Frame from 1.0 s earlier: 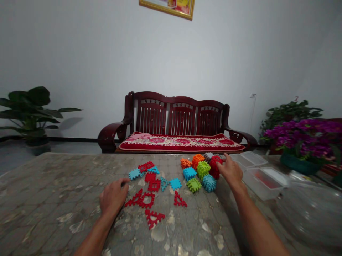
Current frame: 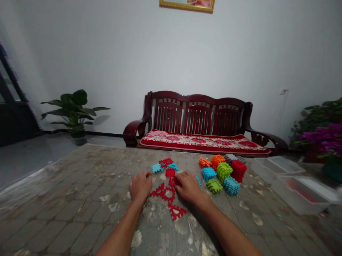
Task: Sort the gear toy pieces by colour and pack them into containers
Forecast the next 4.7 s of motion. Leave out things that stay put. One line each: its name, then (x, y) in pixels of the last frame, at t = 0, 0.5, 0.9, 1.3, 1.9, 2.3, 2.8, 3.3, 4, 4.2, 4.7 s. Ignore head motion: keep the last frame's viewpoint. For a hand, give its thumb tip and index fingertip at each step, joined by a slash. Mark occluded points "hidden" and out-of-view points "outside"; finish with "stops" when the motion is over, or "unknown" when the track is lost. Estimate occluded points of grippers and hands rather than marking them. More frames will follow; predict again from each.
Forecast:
red square gear tile with small hole: (173, 181) (184, 177) (188, 182) (188, 183) (238, 159) (239, 163) (239, 163) (239, 163) (239, 163) (239, 163) hidden
solid red square gear tile: (170, 173) (170, 173) (170, 173) (170, 173) (170, 173) (170, 173) (170, 173) (180, 174) (192, 181) (192, 180) (239, 160)
right hand: (178, 186)/(175, 182) (190, 174)/(187, 181) (190, 185)/(190, 178) (189, 187)/(189, 177) (235, 162)/(242, 154) (238, 163)/(244, 155) (180, 183)/(176, 176) (182, 173)/(179, 173) (193, 187)/(193, 175) (194, 184)/(195, 171) (238, 162)/(244, 153)

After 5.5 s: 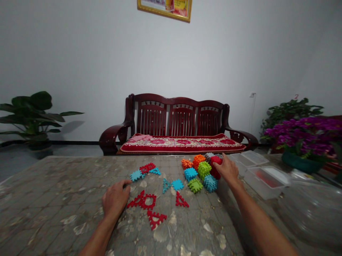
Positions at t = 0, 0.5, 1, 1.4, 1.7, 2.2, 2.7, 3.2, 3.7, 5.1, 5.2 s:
red square gear tile with small hole: (151, 166) (151, 166) (151, 166) (151, 166) (151, 166) (151, 166) (151, 166) (151, 166) (151, 166) (160, 172) (162, 175)
bright blue square gear tile: (178, 185) (178, 185) (178, 185) (178, 185) (178, 185) (178, 185) (178, 185) (178, 185) (178, 185) (169, 182) (170, 183)
bright blue triangular gear tile: (156, 171) (156, 171) (156, 171) (156, 171) (156, 171) (156, 171) (156, 171) (156, 171) (156, 171) (165, 176) (168, 179)
red triangular gear tile: (138, 201) (138, 201) (138, 201) (138, 201) (138, 201) (138, 201) (138, 201) (138, 201) (140, 199) (152, 193) (153, 195)
red square gear frame with large hole: (149, 202) (149, 202) (149, 202) (149, 202) (149, 202) (149, 202) (149, 202) (149, 202) (149, 202) (159, 198) (161, 199)
red triangular gear tile: (156, 219) (156, 219) (156, 219) (156, 219) (156, 219) (156, 219) (156, 219) (156, 219) (156, 219) (151, 209) (151, 210)
left hand: (126, 186)/(130, 183) (126, 186)/(129, 183) (125, 185)/(128, 181) (124, 193)/(127, 184) (126, 196)/(125, 187) (127, 197)/(126, 188) (126, 199)/(127, 190) (125, 201)/(127, 191) (146, 222)/(141, 191) (158, 176)/(161, 174) (158, 176)/(162, 175)
right hand: (216, 162)/(223, 154) (180, 203)/(174, 198) (175, 210)/(171, 210) (177, 207)/(173, 209) (178, 207)/(173, 208) (178, 209)/(170, 209) (176, 212)/(167, 206) (176, 212)/(167, 207) (177, 206)/(171, 193) (171, 192)/(169, 183) (172, 191)/(170, 182)

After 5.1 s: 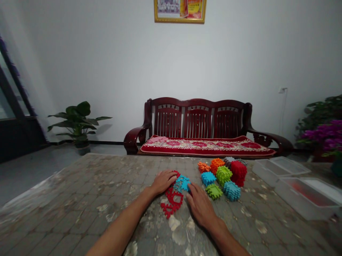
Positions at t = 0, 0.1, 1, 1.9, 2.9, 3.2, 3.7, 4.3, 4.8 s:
red square gear tile with small hole: (163, 170) (163, 170) (163, 170) (188, 189) (188, 185) (218, 161) (239, 162) (238, 165) (238, 165)
bright blue square gear tile: (185, 184) (187, 186) hidden hidden hidden (192, 188) stops
pale blue triangular gear tile: (178, 186) (181, 188) hidden hidden hidden (183, 192) stops
red triangular gear tile: (169, 193) (171, 195) hidden (171, 201) stops
red square gear frame with large hole: (176, 199) (179, 200) hidden (181, 204) stops
left hand: (175, 177)/(177, 175) (175, 177)/(179, 176) (151, 186)/(151, 179) stops
right hand: (188, 195)/(186, 186) (189, 194)/(187, 184) (181, 195)/(177, 180) (190, 181)/(186, 180) (194, 190)/(190, 177) (215, 168)/(214, 159) (241, 165)/(242, 158) (188, 193)/(184, 182) (182, 184)/(178, 176)

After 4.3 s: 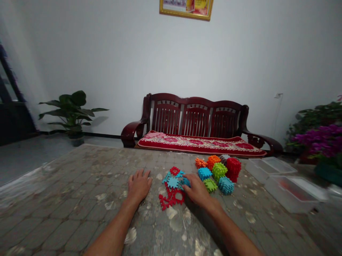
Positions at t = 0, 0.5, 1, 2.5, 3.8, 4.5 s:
red square gear tile with small hole: (175, 171) (175, 171) (175, 171) (233, 162) stops
pale blue square gear tile: (173, 183) (173, 183) (173, 183) (173, 183) (165, 183) (228, 179)
right hand: (185, 186)/(181, 176) (179, 178)/(176, 170) (177, 173)/(178, 168) (230, 161)/(229, 154) (170, 189)/(168, 176) (229, 181)/(232, 173)

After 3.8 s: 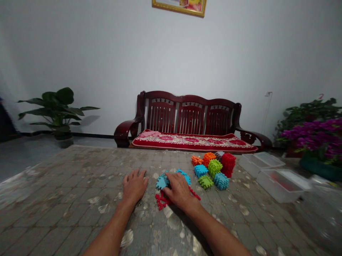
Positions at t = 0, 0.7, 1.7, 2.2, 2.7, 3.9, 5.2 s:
pale blue square gear tile: (161, 183) (222, 175) (220, 177) stops
bright blue square gear tile: (186, 180) (186, 180) (186, 180) (186, 180) (183, 181) (199, 167) (200, 169)
right hand: (166, 188)/(165, 175) (224, 176)/(227, 169) (220, 167)/(219, 163) (216, 165)/(217, 165) (184, 183)/(181, 179) (199, 170)/(201, 166) (187, 174)/(183, 173)

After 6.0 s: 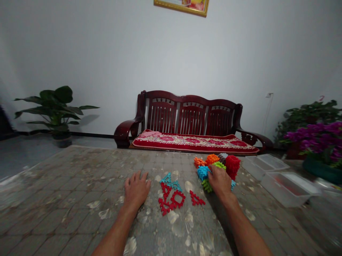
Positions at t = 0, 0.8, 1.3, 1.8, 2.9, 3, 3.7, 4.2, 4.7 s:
pale blue triangular gear tile: (175, 186) (174, 184) (185, 179) (194, 192) (225, 179) (225, 179) (228, 181) stops
pale blue triangular gear tile: (167, 178) (167, 178) (167, 178) (167, 178) (167, 178) (167, 178) (167, 178) (164, 180) (175, 180)
right hand: (211, 171)/(209, 169) (180, 189)/(174, 177) (191, 183)/(186, 179) (200, 198)/(194, 188) (233, 184)/(228, 173) (234, 185)/(228, 173) (202, 187)/(195, 180) (172, 182)/(164, 176) (183, 182)/(178, 180)

